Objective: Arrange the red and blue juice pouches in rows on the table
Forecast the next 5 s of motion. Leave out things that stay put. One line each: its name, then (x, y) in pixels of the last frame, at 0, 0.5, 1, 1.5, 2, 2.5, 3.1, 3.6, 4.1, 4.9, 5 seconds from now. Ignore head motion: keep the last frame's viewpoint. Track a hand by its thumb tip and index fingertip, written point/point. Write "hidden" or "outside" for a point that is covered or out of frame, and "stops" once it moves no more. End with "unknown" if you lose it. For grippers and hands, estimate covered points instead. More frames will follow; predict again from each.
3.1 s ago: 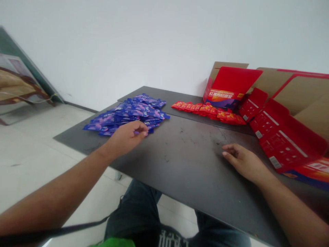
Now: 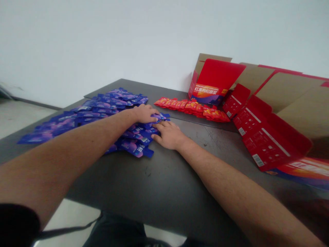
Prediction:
bunch of blue juice pouches: (153, 124) (165, 135) (183, 146) (181, 145) (187, 147) (195, 146) (193, 149) (197, 153) (200, 158) (198, 156) (197, 156)
left hand: (158, 120)/(159, 114) (171, 136)/(174, 128) (176, 137)/(180, 127) (155, 126)/(154, 120) (175, 152)/(177, 136) (189, 146)/(190, 133) (180, 150)/(183, 139) (183, 169)/(186, 149) (187, 169)/(191, 149) (190, 169)/(193, 151) (191, 170)/(194, 151)
right hand: (151, 136)/(152, 125) (167, 161)/(167, 143) (196, 171)/(192, 158) (200, 160)/(200, 149) (190, 161)/(189, 144) (193, 158)/(196, 142) (205, 156)/(201, 147) (221, 158)/(216, 155) (208, 172)/(204, 169) (231, 157)/(233, 148) (226, 154)/(228, 146)

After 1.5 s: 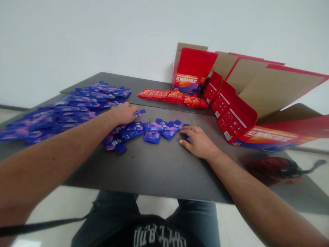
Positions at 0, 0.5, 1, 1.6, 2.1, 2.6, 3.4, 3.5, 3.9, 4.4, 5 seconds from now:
bunch of blue juice pouches: (163, 130) (168, 131) (176, 129) (175, 132) (177, 135) (179, 139) (178, 138) (179, 138) (180, 138) (178, 138) (185, 125)
left hand: (139, 116)/(138, 111) (157, 136)/(160, 123) (170, 130)/(171, 119) (161, 133)/(165, 124) (164, 149)/(168, 132) (168, 149)/(172, 132) (170, 149)/(173, 133) (171, 149)/(174, 133) (170, 149)/(172, 134) (164, 145)/(170, 136) (180, 135)/(180, 127)
right hand: (180, 140)/(180, 132) (171, 142)/(170, 128) (173, 140)/(176, 126) (184, 136)/(182, 130) (195, 135)/(193, 134) (184, 148)/(182, 147) (206, 136)/(209, 128) (202, 134)/(205, 127) (193, 137)/(189, 132) (190, 137)/(190, 128) (185, 136)/(186, 123)

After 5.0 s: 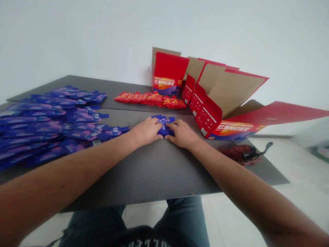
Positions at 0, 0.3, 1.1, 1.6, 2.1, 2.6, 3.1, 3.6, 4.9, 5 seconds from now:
bunch of blue juice pouches: (164, 126) (171, 118) (176, 116) (176, 116) (179, 115) (179, 115) (177, 116) stops
bunch of blue juice pouches: hidden hidden hidden hidden hidden hidden hidden (100, 139) (108, 134) (111, 134)
left hand: (161, 136)/(161, 128) (168, 126)/(167, 121) (173, 123)/(172, 117) (173, 123)/(173, 117) (175, 123)/(175, 116) (175, 123)/(175, 117) (172, 122)/(172, 113) (91, 116)/(94, 104) (101, 136)/(112, 125) (106, 137)/(116, 125)
right hand: (166, 136)/(166, 124) (171, 127)/(172, 117) (177, 123)/(177, 115) (178, 123)/(178, 116) (180, 122)/(180, 115) (180, 122)/(180, 116) (181, 124)/(183, 112) (171, 140)/(167, 124) (91, 151)/(94, 149) (101, 149)/(104, 150)

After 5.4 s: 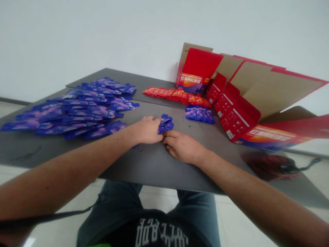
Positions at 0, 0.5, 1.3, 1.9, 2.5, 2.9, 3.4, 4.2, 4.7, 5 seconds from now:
bunch of blue juice pouches: (162, 126) (173, 123) (167, 122) (166, 124) (168, 125) (166, 123) (172, 116) (184, 112) stops
left hand: (162, 135)/(161, 121) (173, 126)/(164, 115) (167, 124)/(161, 114) (167, 123)/(159, 116) (159, 136)/(163, 114) (161, 132)/(161, 116) (168, 122)/(170, 110) (180, 120)/(179, 110) (180, 116)/(180, 109) (176, 113)/(174, 109)
right hand: (168, 146)/(163, 146) (185, 135)/(181, 132) (184, 126)/(181, 122) (184, 143)/(182, 131) (174, 135)/(177, 120) (171, 122)/(170, 123) (172, 115)/(173, 114) (189, 116)/(190, 110) (187, 120)/(188, 112) (187, 120)/(187, 112)

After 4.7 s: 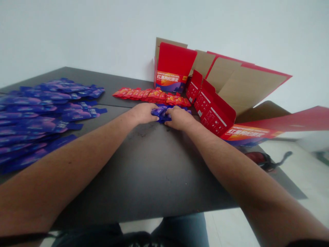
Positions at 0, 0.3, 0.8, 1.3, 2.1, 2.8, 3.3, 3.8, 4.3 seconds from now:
single blue juice pouch: (70, 147) (70, 147) (70, 147) (70, 147) (70, 147) (70, 147) (70, 147) (70, 147) (58, 151)
left hand: (158, 119)/(158, 111) (152, 117)/(151, 112) (152, 120)/(151, 111) (153, 120)/(151, 112) (154, 120)/(149, 111) (150, 120)/(149, 109) (114, 126)/(114, 110) (0, 160)/(19, 139) (19, 163)/(29, 148)
right hand: (165, 123)/(166, 114) (165, 124)/(165, 114) (166, 124)/(167, 114) (167, 123)/(168, 113) (169, 123)/(170, 112) (171, 121)/(173, 109) (202, 130)/(197, 121) (145, 167)/(137, 153) (68, 163)/(76, 145)

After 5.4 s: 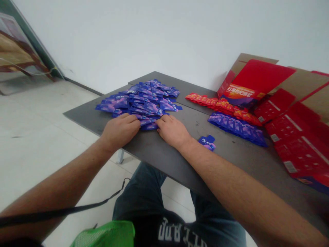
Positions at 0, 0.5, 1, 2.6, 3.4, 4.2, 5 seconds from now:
bunch of blue juice pouches: (148, 123) (169, 140) (207, 145) (199, 116) (208, 116) (211, 116) (213, 115)
single blue juice pouch: (207, 143) (207, 143) (234, 152) hidden hidden hidden hidden
left hand: (138, 126)/(136, 130) (162, 143)/(158, 146) (214, 172)/(215, 166) (195, 122)/(198, 118) (204, 123)/(204, 117) (205, 120)/(204, 117) (204, 120)/(204, 116)
right hand: (159, 128)/(158, 126) (179, 142)/(177, 142) (226, 153)/(217, 146) (202, 115)/(202, 111) (218, 115)/(216, 114) (223, 117)/(222, 114) (241, 129)/(239, 124)

